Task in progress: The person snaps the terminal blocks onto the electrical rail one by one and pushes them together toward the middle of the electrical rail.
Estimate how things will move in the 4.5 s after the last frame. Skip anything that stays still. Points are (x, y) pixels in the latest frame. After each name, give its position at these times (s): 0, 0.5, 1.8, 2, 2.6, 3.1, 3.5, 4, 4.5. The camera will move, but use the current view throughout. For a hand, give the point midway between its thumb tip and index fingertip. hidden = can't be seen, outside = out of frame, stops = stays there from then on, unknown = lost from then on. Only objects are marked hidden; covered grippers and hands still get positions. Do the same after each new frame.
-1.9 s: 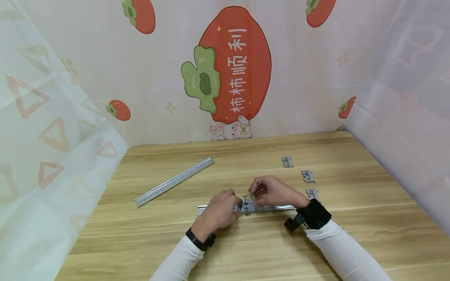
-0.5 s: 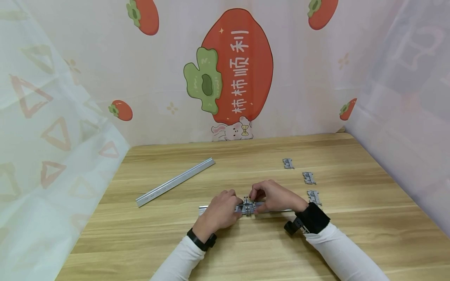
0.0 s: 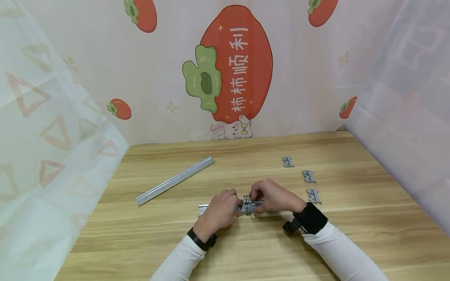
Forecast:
left hand: (237, 212) (237, 212) (237, 211) (237, 211) (240, 208) (241, 209) (232, 209) (207, 211) (200, 211)
right hand: (250, 209) (250, 210) (247, 210) (247, 209) (247, 207) (247, 208) (257, 205) (282, 208) (290, 209)

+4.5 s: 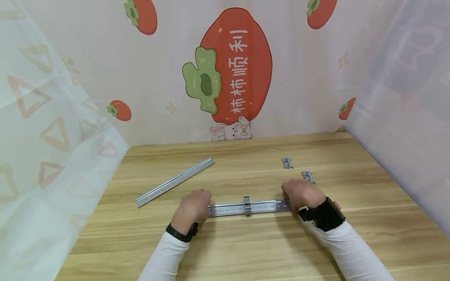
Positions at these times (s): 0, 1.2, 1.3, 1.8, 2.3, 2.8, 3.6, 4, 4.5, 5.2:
silver metal DIN rail: (246, 208) (243, 194) (243, 193) (242, 185) (242, 182) stops
gray terminal block: (245, 205) (242, 192) (242, 190) (240, 183) (240, 179) stops
gray terminal block: (247, 205) (244, 192) (244, 190) (242, 183) (243, 179) stops
gray terminal block: (249, 205) (246, 192) (246, 190) (244, 183) (245, 179) stops
left hand: (200, 212) (196, 202) (196, 200) (196, 195) (198, 191) (198, 191) (183, 176) (182, 178) (180, 177) (177, 180)
right hand: (290, 210) (284, 193) (283, 191) (281, 183) (280, 181) (280, 179) (273, 188) stops

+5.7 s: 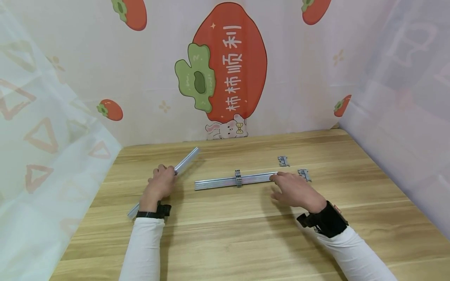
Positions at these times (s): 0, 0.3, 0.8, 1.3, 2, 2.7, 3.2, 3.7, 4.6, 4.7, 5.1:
silver metal DIN rail: (164, 182) (167, 181) (169, 180) (168, 181) (165, 179) (182, 187) (212, 201) (234, 212) (242, 212) stops
left hand: (171, 177) (173, 177) (172, 180) (174, 179) (171, 176) (186, 187) (216, 201) (237, 213) (248, 216) stops
right hand: (269, 189) (268, 189) (269, 189) (268, 190) (268, 192) (269, 190) (276, 184) (281, 181) (287, 177) (287, 174) (284, 163)

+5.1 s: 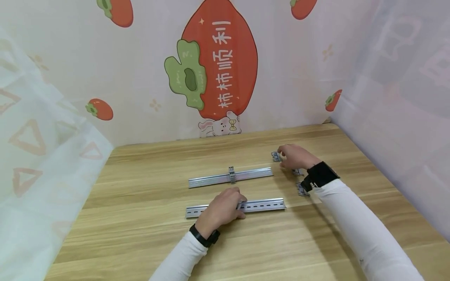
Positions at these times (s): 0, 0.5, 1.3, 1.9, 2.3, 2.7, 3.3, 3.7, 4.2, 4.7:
gray terminal block: (276, 157) (275, 156) (275, 156) (278, 156) (270, 157) (263, 158) (263, 160) (262, 159) (260, 160) (258, 160)
left hand: (244, 212) (243, 212) (243, 209) (242, 210) (240, 212) (237, 214) (222, 213) (224, 212) (227, 211) (227, 209)
right hand: (276, 159) (271, 157) (271, 158) (273, 157) (265, 158) (258, 158) stops

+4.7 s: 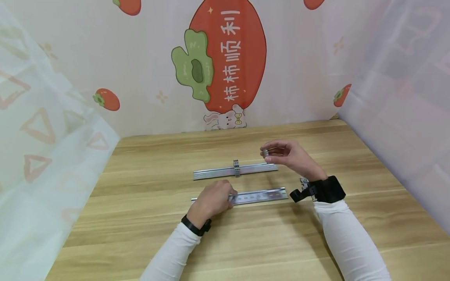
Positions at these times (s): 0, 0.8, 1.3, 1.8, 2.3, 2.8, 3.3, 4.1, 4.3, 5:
gray terminal block: (264, 154) (264, 154) (265, 154) (265, 155) (265, 154) (264, 154) (261, 155) (246, 183) (243, 187) (240, 193)
right hand: (262, 155) (262, 155) (262, 155) (261, 156) (262, 156) (262, 156) (261, 157) (243, 186) (240, 191) (237, 198)

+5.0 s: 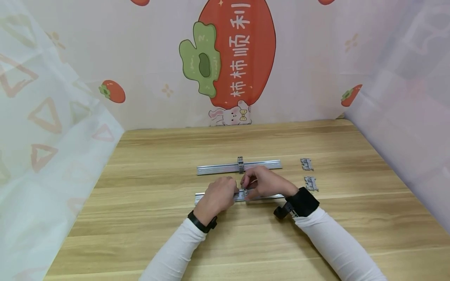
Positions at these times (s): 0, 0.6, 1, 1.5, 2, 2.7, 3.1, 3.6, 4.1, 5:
right hand: (242, 196) (241, 198) (242, 198) (241, 198) (240, 197) (256, 181) (283, 162) (297, 159) (302, 163) (299, 165)

